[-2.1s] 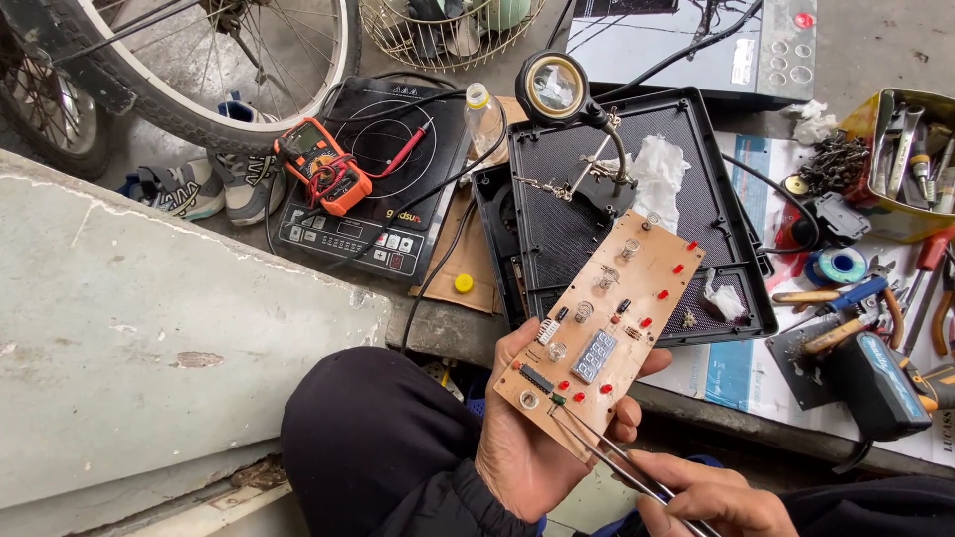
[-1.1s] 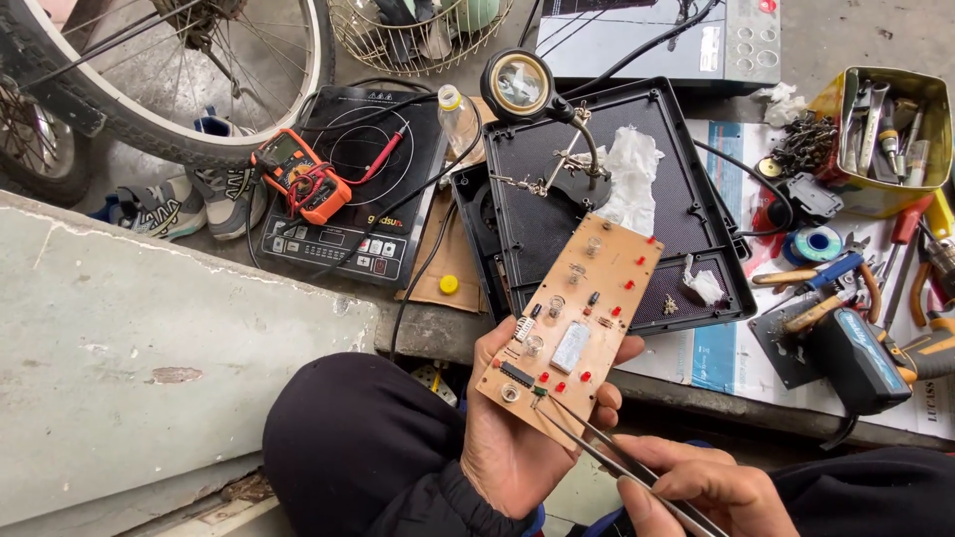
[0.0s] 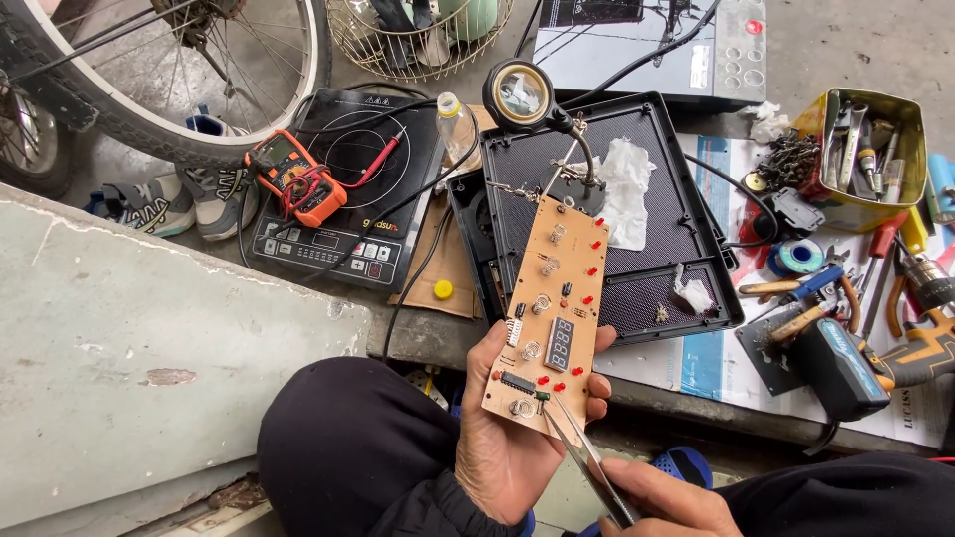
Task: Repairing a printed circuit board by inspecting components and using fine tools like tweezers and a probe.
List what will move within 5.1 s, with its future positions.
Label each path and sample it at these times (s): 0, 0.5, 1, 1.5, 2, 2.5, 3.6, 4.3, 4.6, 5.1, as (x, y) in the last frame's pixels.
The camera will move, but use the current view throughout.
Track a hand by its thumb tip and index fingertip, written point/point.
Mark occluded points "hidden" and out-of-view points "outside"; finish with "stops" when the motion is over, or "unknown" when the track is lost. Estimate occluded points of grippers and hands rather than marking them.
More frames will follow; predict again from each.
tan printed circuit board: (548, 313) (541, 317) (536, 313) (528, 314) (538, 330) (592, 340) (489, 307) (502, 308) (512, 303) (518, 311)
metal tweezers: (591, 464) (578, 463) (580, 464) (626, 450) (672, 457) (652, 463) (699, 352) (731, 358) (665, 456) (617, 440)
small dirty cotton wad: (661, 313) (661, 313) (661, 313) (661, 313) (661, 313) (661, 313) (661, 313) (654, 307) (572, 426) (543, 396)
left hand: (495, 329)/(573, 302) (495, 330)/(560, 298) (489, 333)/(549, 299) (479, 335)/(539, 295) (478, 327)/(574, 313) (509, 327)/(621, 333) (433, 322)/(498, 283) (443, 315)/(527, 288) (457, 318)/(537, 283) (465, 324)/(544, 292)
right hand: (607, 526)/(586, 470) (593, 513)/(592, 460) (584, 517)/(587, 473) (621, 515)/(624, 523) (678, 505)/(715, 518) (670, 509)/(686, 518) (672, 355)/(678, 345) (694, 345)/(708, 343) (711, 455)/(734, 499) (644, 458)/(664, 492)

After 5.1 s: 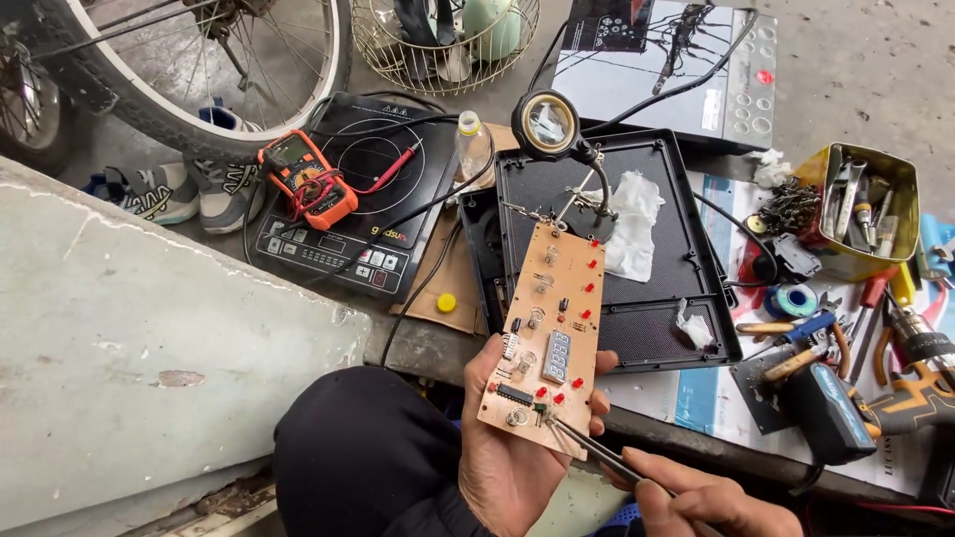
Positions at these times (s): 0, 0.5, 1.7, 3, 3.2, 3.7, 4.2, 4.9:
tan printed circuit board: (546, 334) (543, 330) (541, 329) (533, 323) (524, 320) (560, 340) (594, 367) (664, 398)
metal tweezers: (627, 471) (615, 476) (645, 477) (626, 484) (632, 480) (668, 484) (638, 483) (656, 501)
small dirty cotton wad: (549, 419) (549, 418) (583, 425) (566, 435) (576, 435) (598, 434) (570, 425) (560, 445)
left hand: (493, 344)/(572, 317) (490, 344)/(561, 313) (489, 347)/(554, 309) (511, 365)/(548, 313) (503, 362)/(545, 313) (514, 360)/(577, 328) (522, 356)/(626, 344) (560, 367)/(648, 388)
right hand: (654, 492)/(674, 528) (647, 496)/outside (695, 511)/(683, 475) (672, 502)/(649, 479) (692, 496)/(667, 480) (713, 509)/(685, 478) outside/(661, 487) outside

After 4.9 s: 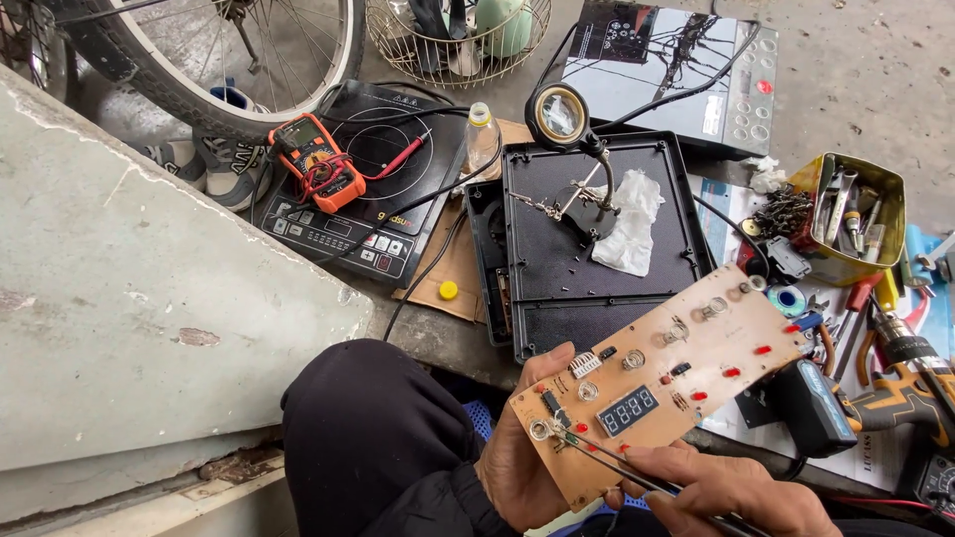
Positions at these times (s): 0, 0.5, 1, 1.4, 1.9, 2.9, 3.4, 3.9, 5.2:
tan printed circuit board: (661, 382) (682, 400) (651, 381) (657, 386) (655, 390) (697, 451) (704, 447) (697, 435) (676, 421)
metal tweezers: (651, 480) (654, 484) (649, 492) (640, 469) (674, 484) (639, 516) (638, 517) (645, 511) (637, 497)
small dirty cotton wad: (557, 430) (558, 437) (571, 444) (564, 421) (579, 446) (563, 477) (567, 466) (587, 461) (584, 436)
left hand: (562, 351)/(645, 372) (582, 366)/(665, 397) (569, 354)/(666, 370) (577, 357)/(669, 372) (581, 365)/(666, 380) (596, 402)/(641, 424) (602, 396)/(668, 451) (600, 386)/(679, 441) (586, 378)/(659, 420)
right hand: (654, 515)/(684, 526) (678, 512)/outside (695, 515)/(638, 478) (671, 488)/(680, 504) (724, 529)/(696, 480) outside/(653, 510) (654, 481)/(627, 480) (676, 510)/(638, 534) outside/(652, 495)

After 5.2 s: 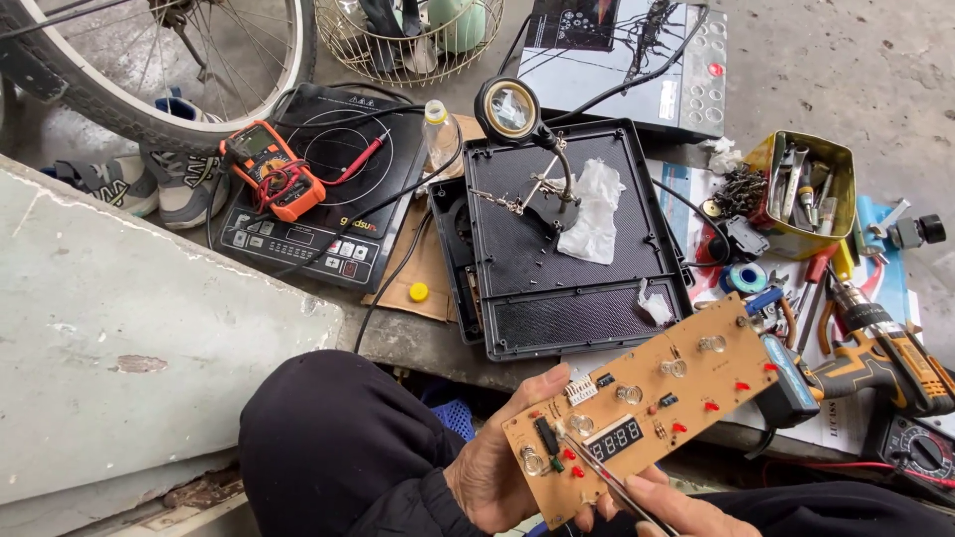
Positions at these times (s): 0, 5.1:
tan printed circuit board: (643, 407) (576, 336)
left hand: (554, 371)/(628, 408) (527, 356)/(597, 343)

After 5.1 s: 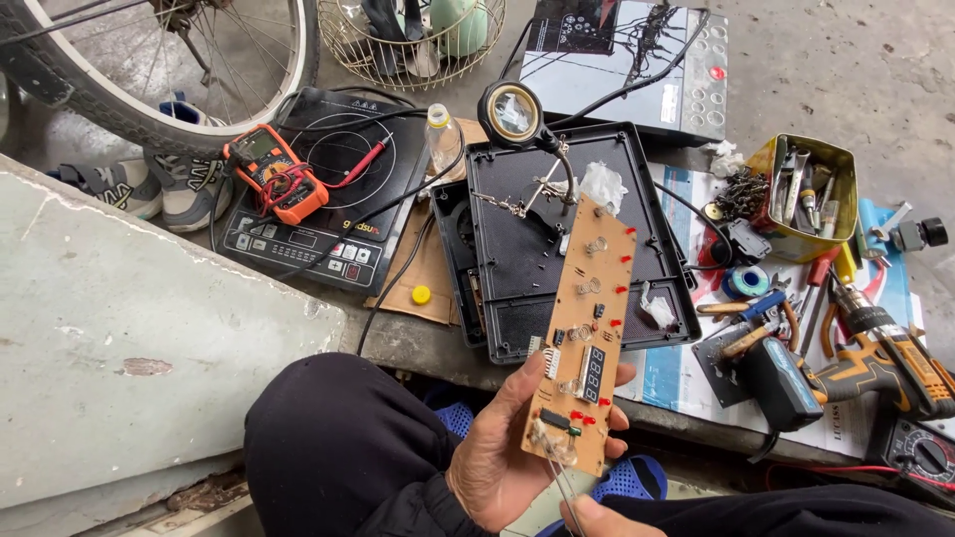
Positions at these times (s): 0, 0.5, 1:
tan printed circuit board: (582, 336) (570, 321) (563, 322)
metal tweezers: hidden (566, 472) (610, 468)
small dirty cotton wad: hidden (544, 418) (586, 409)
left hand: (533, 356)/(603, 343) (535, 358)/(584, 331) (541, 362)/(582, 333)

